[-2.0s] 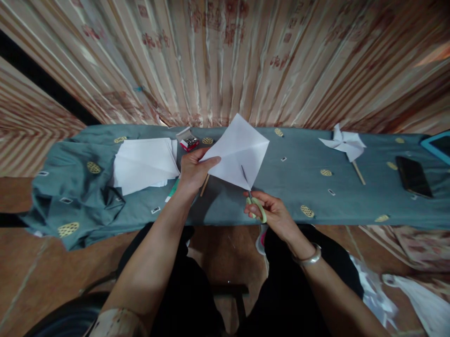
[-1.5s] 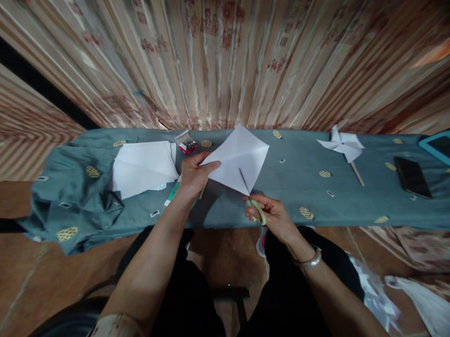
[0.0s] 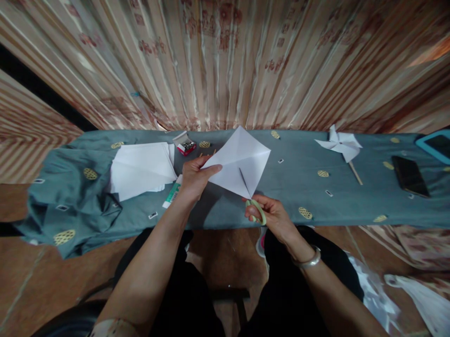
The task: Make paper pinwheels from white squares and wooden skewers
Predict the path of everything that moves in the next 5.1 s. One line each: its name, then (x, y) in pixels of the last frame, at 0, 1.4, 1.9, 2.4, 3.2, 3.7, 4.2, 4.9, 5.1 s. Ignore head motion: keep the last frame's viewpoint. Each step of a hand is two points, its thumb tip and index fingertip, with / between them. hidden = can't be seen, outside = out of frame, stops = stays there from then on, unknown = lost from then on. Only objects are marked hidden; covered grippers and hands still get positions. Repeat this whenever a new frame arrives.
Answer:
creased white paper square: (238, 161) (239, 161) (238, 159) (240, 162) (240, 163) (238, 161) (234, 183) (251, 165) (231, 167)
green-handled scissors: (252, 200) (251, 201) (252, 201) (252, 201) (252, 201) (252, 204) (302, 183) (275, 172) (255, 171)
left hand: (223, 166)/(220, 159) (224, 167)/(221, 160) (222, 165)/(219, 159) (225, 168)/(221, 160) (226, 168)/(221, 160) (222, 167)/(218, 158) (218, 185)/(214, 176) (215, 179)/(220, 167) (229, 181)/(225, 167)
right hand: (246, 207)/(244, 205) (249, 206)/(242, 206) (249, 208)/(245, 205) (249, 207)/(245, 201) (249, 206)/(246, 201) (247, 211)/(244, 203) (283, 196)/(284, 179) (262, 178)/(266, 167) (245, 179)/(250, 167)

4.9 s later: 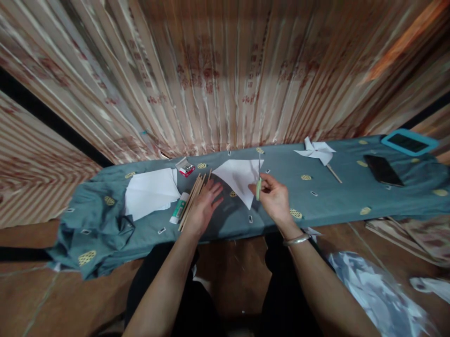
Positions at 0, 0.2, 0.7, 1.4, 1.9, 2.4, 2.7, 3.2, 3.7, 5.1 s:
creased white paper square: (240, 177) (223, 180) (206, 171) (201, 169) (204, 171) (203, 171) (203, 171) (203, 172) (204, 172) (208, 175)
green-handled scissors: (259, 180) (244, 181) (233, 192) (228, 211) stops
left hand: (211, 189)/(215, 181) (222, 190)/(219, 181) (206, 180)/(197, 173) (204, 176)/(195, 168) (208, 178)/(199, 169) (206, 179)/(198, 170) (205, 180)/(198, 170) (206, 180)/(197, 170) (207, 181)/(198, 170) (209, 185)/(200, 176)
right hand: (249, 186)/(253, 177) (236, 188)/(240, 179) (223, 200)/(225, 194) (220, 219)/(221, 220) (221, 218)/(222, 219) (220, 219)/(221, 219) (220, 220)/(220, 219) (219, 219)/(220, 217) stops

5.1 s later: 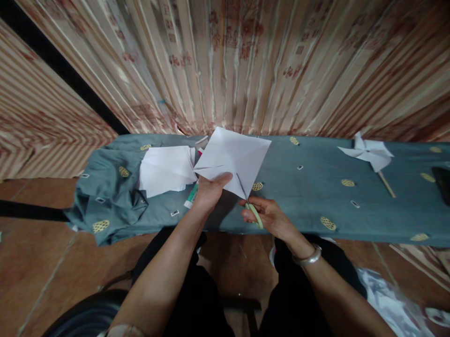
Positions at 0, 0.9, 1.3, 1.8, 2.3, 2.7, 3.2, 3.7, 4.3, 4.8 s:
creased white paper square: (233, 160) (236, 164) (236, 163) (238, 165) (237, 165) (237, 164) (227, 159) (253, 186) (270, 175) (257, 172)
green-handled scissors: (250, 204) (250, 203) (250, 202) (250, 202) (250, 202) (250, 202) (264, 211) (299, 184) (305, 180) (291, 178)
left hand: (234, 173)/(223, 160) (237, 178)/(228, 165) (237, 178)/(226, 163) (238, 179)/(228, 165) (238, 180)/(229, 166) (238, 178)/(229, 164) (227, 172)/(221, 163) (241, 192)/(238, 181) (247, 178)/(243, 171) (242, 172)/(243, 168)
right hand: (239, 214)/(238, 208) (239, 215)/(237, 209) (239, 213)/(239, 210) (239, 211)/(243, 214) (239, 211)/(243, 214) (239, 209)/(240, 210) (256, 219)/(253, 215) (294, 182)/(281, 184) (289, 182)/(289, 180) (275, 180)/(276, 179)

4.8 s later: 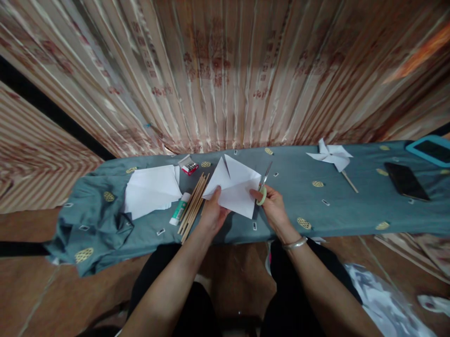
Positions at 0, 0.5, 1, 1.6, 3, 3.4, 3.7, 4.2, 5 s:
creased white paper square: (234, 184) (212, 169) (214, 169) (220, 170) stops
green-handled scissors: (263, 187) (245, 219) (242, 220) (243, 218) stops
left hand: (222, 186)/(223, 181) (198, 174)/(197, 168) (199, 173)/(200, 167) (204, 175)/(206, 170) (206, 175)/(206, 171) (205, 176)/(206, 171) (204, 176)/(205, 170) (204, 175)/(205, 169) (207, 177)/(208, 172)
right hand: (248, 191)/(252, 189) (241, 221)/(235, 223) (235, 226)/(232, 227) (237, 224)/(233, 223) (235, 226)/(233, 225) (236, 228)/(233, 226) (236, 228)/(232, 224) stops

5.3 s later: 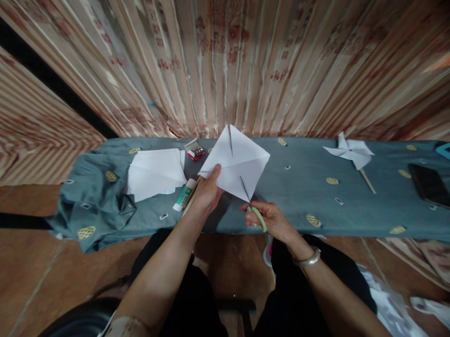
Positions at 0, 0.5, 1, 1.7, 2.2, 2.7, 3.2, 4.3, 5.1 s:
creased white paper square: (235, 163) (235, 163) (238, 165) (239, 166) (239, 167) (220, 158) (243, 194) (215, 161) (221, 160)
green-handled scissors: (252, 208) (252, 207) (253, 207) (253, 206) (254, 205) (262, 216) (285, 180) (251, 194) (246, 214)
left hand: (219, 165)/(221, 159) (220, 166)/(222, 160) (223, 168)/(224, 161) (223, 169)/(226, 163) (224, 169)/(227, 165) (204, 162)/(203, 155) (230, 184)/(229, 179) (215, 171)/(204, 161) (222, 173)/(208, 158)
right hand: (243, 217)/(242, 213) (243, 216)/(242, 213) (244, 214)/(242, 213) (242, 214)/(243, 213) (243, 213)/(244, 212) (254, 223)/(254, 223) (270, 187)/(272, 181) (240, 196)/(240, 197) (236, 220)/(238, 223)

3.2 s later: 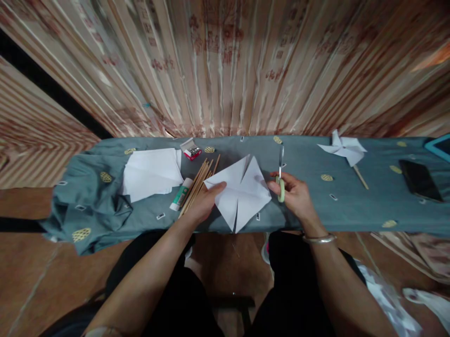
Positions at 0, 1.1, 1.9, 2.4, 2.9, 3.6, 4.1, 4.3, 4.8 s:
creased white paper square: (239, 192) (211, 160) (217, 159) (219, 160) (219, 161) (217, 160) (222, 163) stops
green-handled scissors: (281, 178) (247, 192) (242, 211) stops
left hand: (227, 183)/(226, 177) (211, 170)/(200, 160) (218, 172)/(204, 157) (220, 174)/(206, 158) (220, 174)/(211, 164) (218, 174)/(212, 169) (222, 178)/(216, 172) stops
right hand: (266, 185)/(268, 178) (236, 194)/(236, 195) (232, 217)/(235, 221) (232, 216)/(235, 221) stops

